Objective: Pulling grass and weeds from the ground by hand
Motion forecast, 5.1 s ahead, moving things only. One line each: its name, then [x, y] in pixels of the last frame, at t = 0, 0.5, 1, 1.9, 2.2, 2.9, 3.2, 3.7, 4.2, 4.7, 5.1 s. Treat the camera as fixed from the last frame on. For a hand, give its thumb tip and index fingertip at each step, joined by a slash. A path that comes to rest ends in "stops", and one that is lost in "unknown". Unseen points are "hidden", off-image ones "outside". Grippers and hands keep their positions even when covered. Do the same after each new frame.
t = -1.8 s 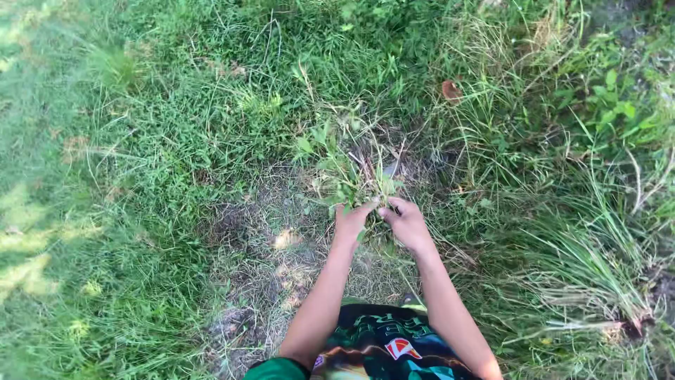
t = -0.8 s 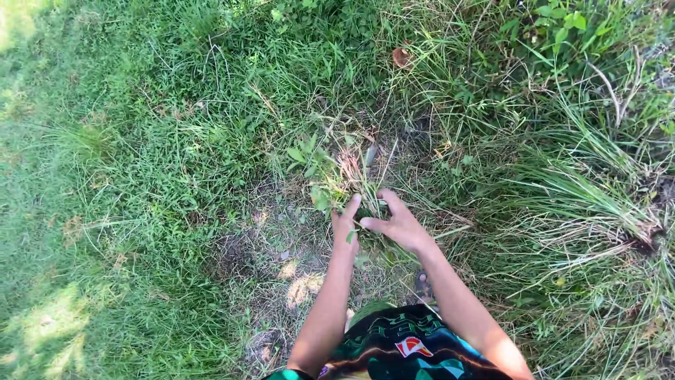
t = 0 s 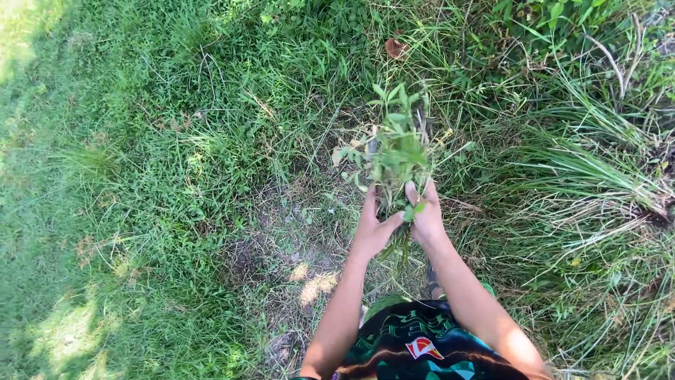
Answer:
bundle of leafy weeds and grass: [399, 156] [399, 164] [562, 191] [624, 214] stops
left hand: [405, 215]/[379, 180] [390, 211]/[373, 191] [529, 224]/[518, 195] [578, 235]/[579, 206] [479, 222]/[479, 192] [447, 200]/[434, 176] [460, 225]/[456, 192] [373, 236]/[361, 211] [288, 255]/[278, 233] [282, 265]/[269, 240] [207, 304]/[208, 284]
right hand: [410, 184]/[412, 172] [412, 201]/[411, 195] [554, 230]/[557, 217] [556, 231]/[528, 207] [478, 209]/[471, 193] [473, 218]/[450, 199] [476, 205]/[454, 181] [371, 217]/[352, 208] [324, 261]/[317, 251] [288, 244]/[281, 232] [222, 317]/[230, 293]

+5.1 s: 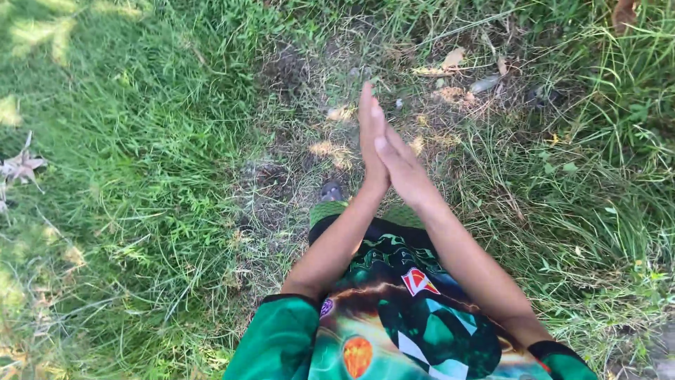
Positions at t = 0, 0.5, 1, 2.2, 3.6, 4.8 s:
left hand: [371, 109]/[367, 85] [431, 105]/[423, 55] outside outside [269, 16]/[271, 22] [246, 36]/[251, 38]
right hand: [379, 137]/[379, 116] [442, 35]/[415, 27] outside outside outside [249, 26]/[245, 25]

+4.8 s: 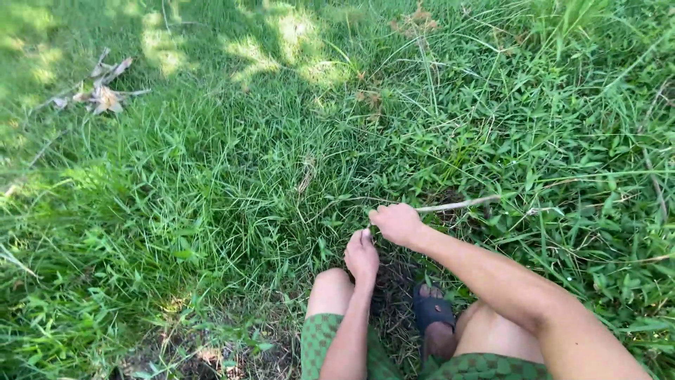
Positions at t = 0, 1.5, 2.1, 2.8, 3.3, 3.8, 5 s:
thin pale dry stick: [435, 208] [400, 217] [370, 209] [352, 220] [360, 221] [356, 221] outside
left hand: [366, 230]/[370, 236] [400, 239]/[405, 233] [378, 232]/[375, 222] [356, 231]/[359, 228] [360, 228]/[358, 216] [353, 231]/[359, 216] [564, 355]/[559, 365]
right hand: [382, 227]/[379, 221] [394, 189]/[394, 190] [380, 194]/[379, 200] [369, 211]/[369, 218] [370, 226]/[365, 221] [363, 234]/[365, 230] outside

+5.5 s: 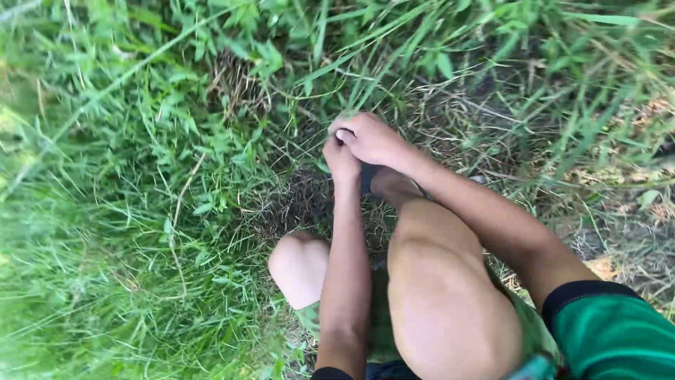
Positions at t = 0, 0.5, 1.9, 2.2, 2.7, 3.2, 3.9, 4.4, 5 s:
leafy green weed sprig: hidden hidden hidden [346, 98] [340, 93] [327, 93] [338, 86] [293, 149] hidden
left hand: [349, 130]/[349, 120] [292, 111]/[280, 96] [338, 113]/[321, 94] [341, 100]/[334, 98] [340, 105]/[343, 103] [331, 108]/[328, 98] [322, 80]/[327, 79] [270, 149]/[280, 145] [306, 137]/[278, 119]
right hand: [339, 133]/[332, 132] [300, 101]/[286, 89] [362, 103]/[363, 82] [360, 124]/[365, 121] [347, 89]/[349, 79] [346, 98]/[340, 88] [340, 97]/[342, 103] [291, 161]/[287, 154] [316, 111]/[305, 93]

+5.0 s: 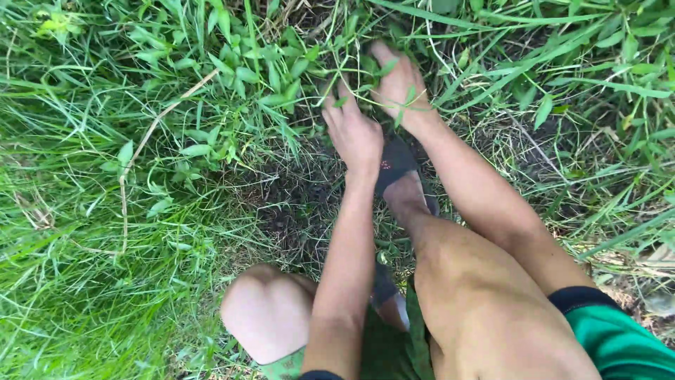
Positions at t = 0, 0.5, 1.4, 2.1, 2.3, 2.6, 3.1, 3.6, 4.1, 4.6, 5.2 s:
left hand: [358, 112]/[338, 75] [343, 103]/[333, 99] [347, 96]/[342, 60] [280, 92]/[260, 64] [281, 89]/[279, 93] [286, 92]/[284, 96] [319, 86]/[304, 58] [281, 55]/[270, 39] [292, 97]/[274, 75] [319, 115]/[320, 104] [278, 114]/[262, 102]
right hand: [375, 84]/[373, 56] [361, 98]/[341, 77] [349, 92]/[341, 77] [288, 71]/[294, 86] [282, 61]/[278, 66] [291, 84]/[305, 96] [322, 47]/[315, 41] [303, 47]/[306, 39] [304, 60]/[299, 76] [340, 69]/[343, 80] [307, 93]/[313, 102]

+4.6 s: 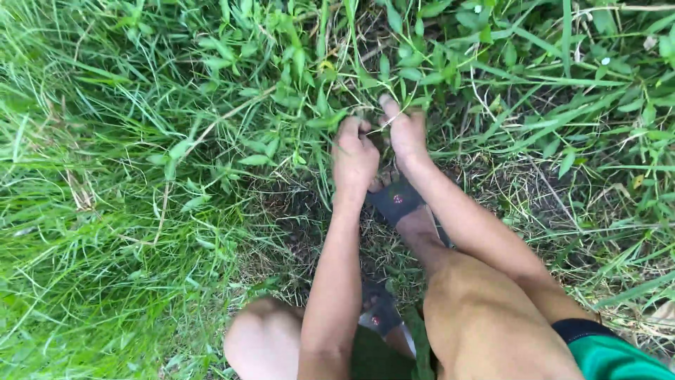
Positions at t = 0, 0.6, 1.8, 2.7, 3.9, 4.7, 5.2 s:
left hand: [360, 136]/[364, 126] [319, 130]/[307, 117] [365, 110]/[365, 95] [346, 105]/[343, 107] [345, 112]/[339, 112] [324, 132]/[320, 120] [308, 114]/[294, 116]
right hand: [385, 97]/[385, 107] [344, 115]/[347, 124] [371, 113]/[366, 115] [346, 103]/[340, 109] [351, 110]/[337, 114] [325, 118]/[320, 122] [314, 104]/[314, 117]

